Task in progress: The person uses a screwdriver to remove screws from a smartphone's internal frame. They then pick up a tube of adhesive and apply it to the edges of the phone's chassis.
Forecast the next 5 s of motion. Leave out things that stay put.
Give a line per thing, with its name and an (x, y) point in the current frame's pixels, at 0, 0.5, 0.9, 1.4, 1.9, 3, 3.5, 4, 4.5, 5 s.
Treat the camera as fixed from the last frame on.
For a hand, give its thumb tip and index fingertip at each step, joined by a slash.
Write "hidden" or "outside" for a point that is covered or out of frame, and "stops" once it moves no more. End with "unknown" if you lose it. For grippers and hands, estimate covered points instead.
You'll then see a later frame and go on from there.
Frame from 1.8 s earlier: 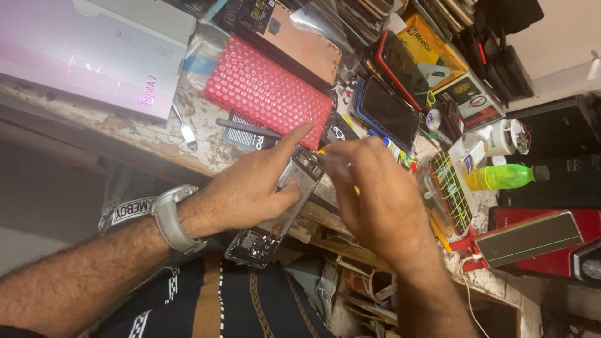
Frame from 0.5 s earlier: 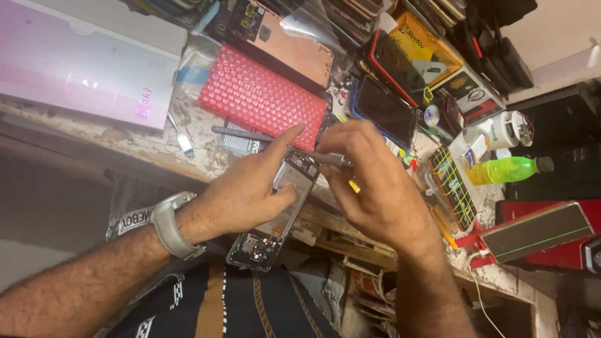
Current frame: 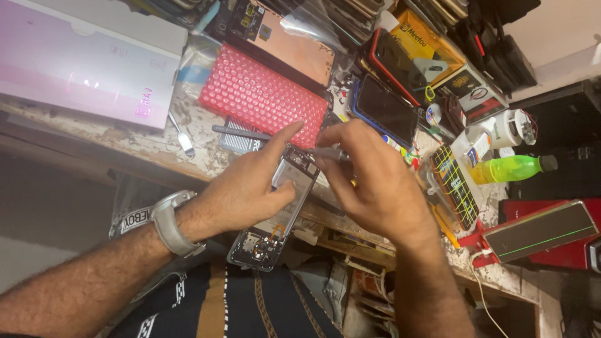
silver precision screwdriver: (336, 155) (356, 158) (380, 167) (379, 177) (352, 179) (347, 176) (337, 173) (335, 173) (328, 172) (335, 172)
right hand: (319, 153)/(323, 132) (344, 160)/(346, 151) (378, 172)/(381, 160) (379, 186)/(383, 174) (351, 185)/(351, 175) (346, 186)/(345, 174) (343, 187)/(338, 179) (343, 181)/(343, 170) (333, 191)/(331, 172) (342, 182)/(342, 169)

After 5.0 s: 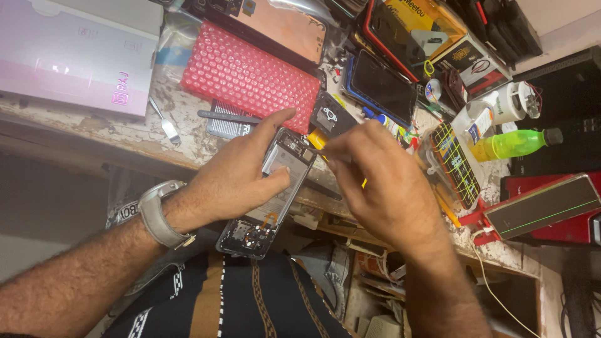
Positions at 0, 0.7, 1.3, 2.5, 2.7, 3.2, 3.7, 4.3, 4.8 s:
silver precision screwdriver: (329, 154) (332, 153) (340, 154) (351, 150) (351, 150) (372, 156) (429, 208) (418, 229) hidden
right hand: (337, 163)/(336, 150) (334, 150)/(341, 137) (327, 153)/(330, 137) (333, 143)/(338, 125) (332, 146)/(339, 123) (366, 162)/(372, 149) (423, 208)/(433, 203) (411, 223)/(418, 219) (410, 222)/(411, 196)

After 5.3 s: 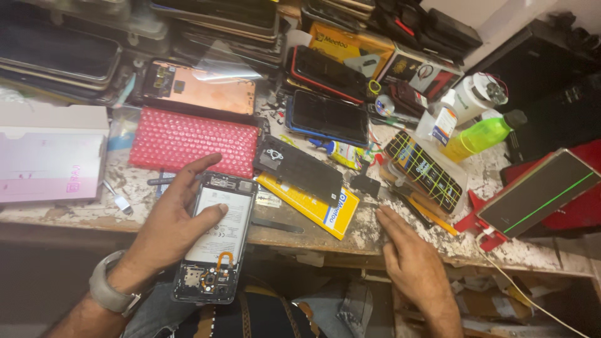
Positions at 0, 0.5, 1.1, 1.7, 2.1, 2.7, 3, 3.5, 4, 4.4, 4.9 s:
opened smartphone chassis: (216, 238) (213, 240) (212, 241) (203, 240) (203, 241) (203, 240) (204, 242) (204, 243) (196, 239) (205, 243) (177, 233)
silver precision screwdriver: hidden hidden hidden (275, 97) (281, 94) (293, 88) (292, 90) (402, 95) hidden hidden hidden
left hand: (223, 210)/(219, 158) (220, 211)/(217, 158) (220, 212)/(216, 158) (210, 213)/(210, 156) (213, 212)/(211, 157) (211, 213)/(210, 157) (212, 213)/(211, 159) (213, 216)/(210, 161) (197, 213)/(187, 159) (207, 216)/(202, 163) (174, 218)/(170, 165)
right hand: (389, 242)/(380, 211) (391, 239)/(386, 206) (361, 165)/(366, 136) (271, 112)/(276, 96) (274, 103)/(278, 90) (283, 100)/(284, 94) (280, 101)/(283, 94) (377, 91)/(381, 84) (535, 115)/(544, 109) (530, 106)/(537, 100) (540, 113)/(547, 105)

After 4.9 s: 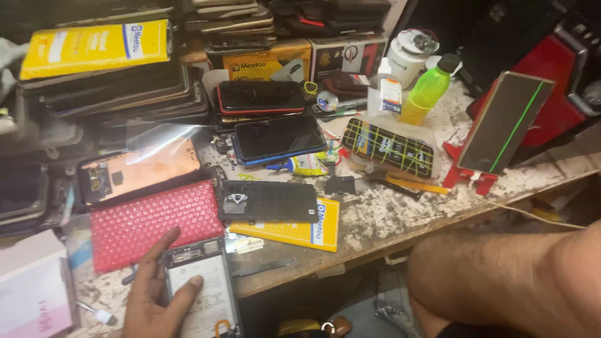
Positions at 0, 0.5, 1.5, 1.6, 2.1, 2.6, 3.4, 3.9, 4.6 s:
opened smartphone chassis: (203, 296) (207, 264) (229, 283) (228, 282) (228, 283) (224, 287) stops
silver precision screwdriver: hidden hidden (293, 122) (268, 124) (248, 120) (254, 115) (243, 138) (242, 129) (244, 125)
left hand: (195, 284)/(174, 236) (189, 242)/(170, 198) (224, 268)/(203, 218) (224, 268)/(202, 219) (224, 266)/(203, 215) (221, 266)/(200, 217) stops
right hand: (509, 31)/(513, 19) (528, 22)/(530, 9) (268, 124)/(262, 113) (252, 129)/(251, 118) (242, 133)/(242, 120) (247, 127)/(239, 120) (241, 150)/(228, 142) (241, 137)/(230, 131) (243, 134)/(227, 123)

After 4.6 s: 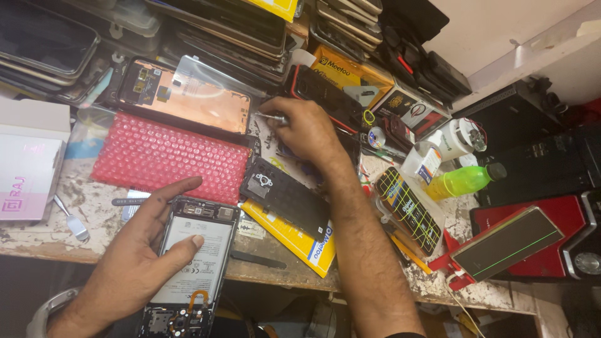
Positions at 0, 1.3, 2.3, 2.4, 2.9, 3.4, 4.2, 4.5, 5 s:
opened smartphone chassis: (193, 268) (191, 269) (187, 274) (190, 277) (158, 253) (160, 252) (223, 273) (224, 275) (228, 277)
silver precision screwdriver: (278, 118) (283, 121) (357, 165) (368, 208) (375, 269) (390, 265) (410, 261) (404, 255) (388, 255)
left hand: (199, 242)/(200, 183) (199, 242)/(198, 182) (196, 243)/(195, 182) (195, 245)/(194, 184) (169, 229)/(168, 213) (165, 223)/(167, 180) (227, 248)/(228, 185) (229, 249)/(230, 188) (231, 251)/(235, 190)
right hand: (272, 126)/(264, 107) (273, 122)/(279, 112) (333, 161)/(335, 160) (348, 202)/(348, 198) (361, 263)/(359, 251) (377, 261)/(382, 250) (406, 263)/(403, 248) (398, 258)/(417, 245) (382, 256)/(403, 239)

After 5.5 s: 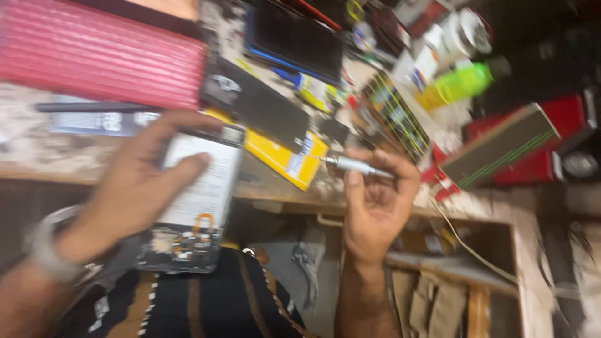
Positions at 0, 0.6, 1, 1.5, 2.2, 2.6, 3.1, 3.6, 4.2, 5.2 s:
silver precision screwdriver: (355, 166) (288, 160) (286, 163) (283, 171) (292, 171) (276, 157) (256, 144) (247, 145) (220, 144) (211, 136)
left hand: (207, 161)/(216, 124) (218, 162)/(228, 150) (218, 161)/(227, 152) (217, 159)/(225, 153) (215, 170)/(206, 94) (216, 174)/(189, 80) (214, 176)/(191, 81) (212, 177)/(194, 83) (210, 176)/(191, 83) (211, 171)/(183, 73)
right hand: (353, 171)/(382, 155) (289, 170)/(318, 151) (286, 172)/(313, 154) (279, 181)/(307, 164) (289, 180)/(315, 166) (276, 168)/(299, 151) (256, 154)/(273, 135) (249, 154)/(256, 134) (228, 155)/(239, 135) (224, 147)/(229, 130)

